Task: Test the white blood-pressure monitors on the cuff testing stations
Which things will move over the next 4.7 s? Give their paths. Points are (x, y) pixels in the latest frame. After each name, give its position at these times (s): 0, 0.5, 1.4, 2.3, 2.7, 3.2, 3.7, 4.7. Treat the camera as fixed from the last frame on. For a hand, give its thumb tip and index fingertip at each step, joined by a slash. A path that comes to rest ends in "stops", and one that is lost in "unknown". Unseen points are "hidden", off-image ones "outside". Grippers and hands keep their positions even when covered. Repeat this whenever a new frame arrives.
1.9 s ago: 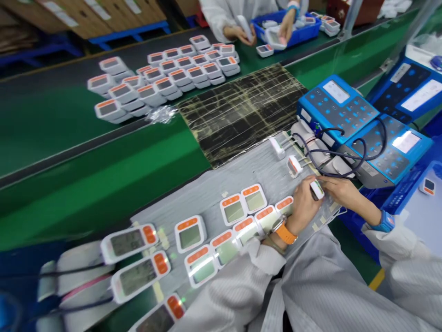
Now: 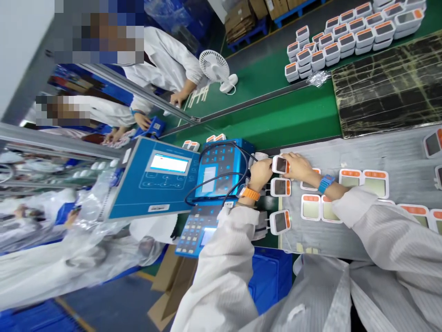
white and orange monitor: (280, 165) (289, 169) hidden hidden hidden hidden hidden hidden
white and orange monitor: (280, 221) (280, 221) (280, 221) (280, 221) (280, 221) (285, 212) hidden hidden
white and orange monitor: (311, 179) (311, 179) (311, 179) (311, 179) (311, 179) (311, 179) (311, 179) (279, 160)
left hand: (271, 166)/(275, 165) (271, 191)/(276, 187) (269, 185)/(272, 189) (256, 220)/(259, 206) (271, 227)/(277, 217) (274, 223)/(276, 220) (264, 169)/(269, 162) (272, 160)/(273, 160)
right hand: (283, 177)/(280, 158) (291, 181)/(289, 164) (283, 196)/(279, 180) unknown

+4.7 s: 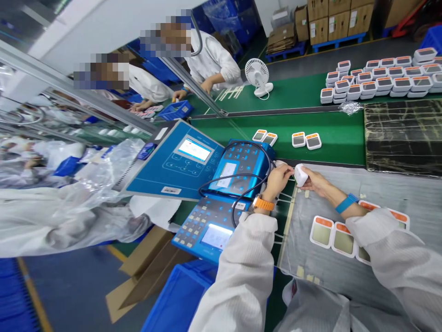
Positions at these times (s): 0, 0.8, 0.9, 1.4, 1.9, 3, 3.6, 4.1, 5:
white and orange monitor: (260, 136) (260, 136) (260, 136) (260, 136) (260, 136) (318, 143) (340, 188) (307, 202) (297, 204)
white and orange monitor: (270, 139) (270, 139) (270, 139) (270, 139) (270, 139) (327, 146) (348, 184) stops
white and orange monitor: (298, 139) (298, 139) (298, 139) (298, 139) (298, 139) (327, 203) (332, 208) stops
white and orange monitor: (314, 141) (314, 141) (314, 141) (314, 141) (314, 141) (348, 207) (354, 214) stops
left hand: (292, 172)/(293, 173) (294, 178)/(296, 179) (294, 178)/(295, 179) (295, 178)/(294, 179) (295, 187)/(293, 168) (332, 151)/(316, 142) (300, 171)/(303, 166) (288, 196)/(291, 197) (292, 195)/(291, 196)
right hand: (301, 168)/(297, 174) (300, 168)/(297, 174) (299, 169)/(296, 174) (298, 169)/(295, 174) (286, 179)/(291, 175) (324, 220)/(318, 201) (333, 195)/(331, 185) (303, 195)/(305, 187) (297, 189)/(293, 192)

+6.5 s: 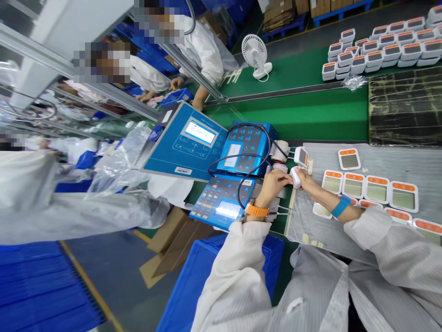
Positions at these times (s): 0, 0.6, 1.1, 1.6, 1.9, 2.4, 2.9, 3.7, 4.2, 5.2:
white and orange monitor: (332, 182) (331, 180) (298, 206) (294, 206) (293, 206) (291, 206) (290, 206) (289, 207) (291, 209) (293, 207)
left hand: (293, 181)/(293, 178) (290, 190)/(291, 171) (284, 205)/(285, 206) (285, 202)/(286, 205) (284, 202)/(285, 205) (283, 208)/(285, 206) (285, 210)/(287, 211) (281, 214)/(287, 214) (295, 218)/(286, 198) (384, 213)/(363, 177)
right hand: (295, 167)/(292, 172) (324, 187)/(331, 175) (295, 197)/(292, 200) (296, 195)/(289, 201) (293, 196)/(288, 202) (292, 195)/(289, 203) (290, 196)/(288, 203) (287, 198)/(288, 202) unknown

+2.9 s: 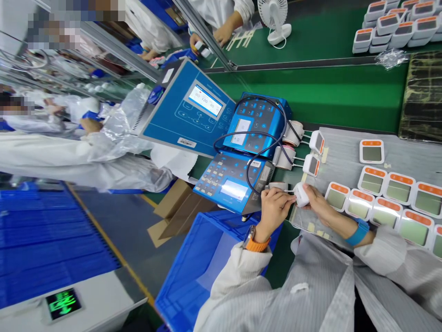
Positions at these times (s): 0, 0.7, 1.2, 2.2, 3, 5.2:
left hand: (294, 197)/(295, 199) (289, 201)/(295, 202) (303, 206)/(295, 185) (413, 218)/(394, 174) outside (375, 159)/(360, 142)

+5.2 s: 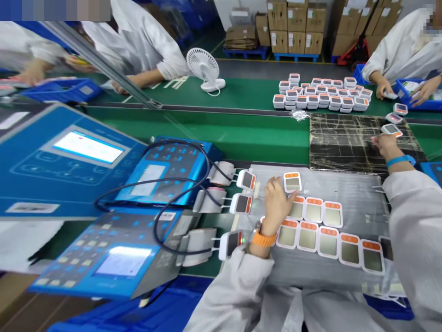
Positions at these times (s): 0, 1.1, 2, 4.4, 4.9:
white and orange monitor: (292, 183) (360, 188) (362, 188) (371, 189) (371, 189)
white and orange monitor: (333, 214) (333, 214) (333, 214) (374, 214) (377, 216)
white and orange monitor: (392, 131) (401, 127) hidden hidden hidden
left hand: (297, 190)/(283, 177) (362, 201)/(361, 180) (361, 200)/(364, 181) (371, 229)/(372, 206) (373, 228)/(376, 206)
right hand: (366, 126)/(363, 129) (376, 189)/(369, 188) (372, 190)/(367, 187) (382, 212)/(377, 215) (380, 210)/(376, 213)

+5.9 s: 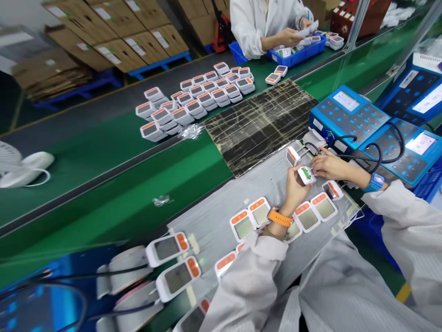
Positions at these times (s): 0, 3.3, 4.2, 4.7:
white and orange monitor: (324, 207) (327, 204) (286, 198) (287, 200)
left hand: (315, 185)/(302, 168) (320, 214)/(319, 194) (237, 262)/(221, 242) (159, 262)/(169, 250)

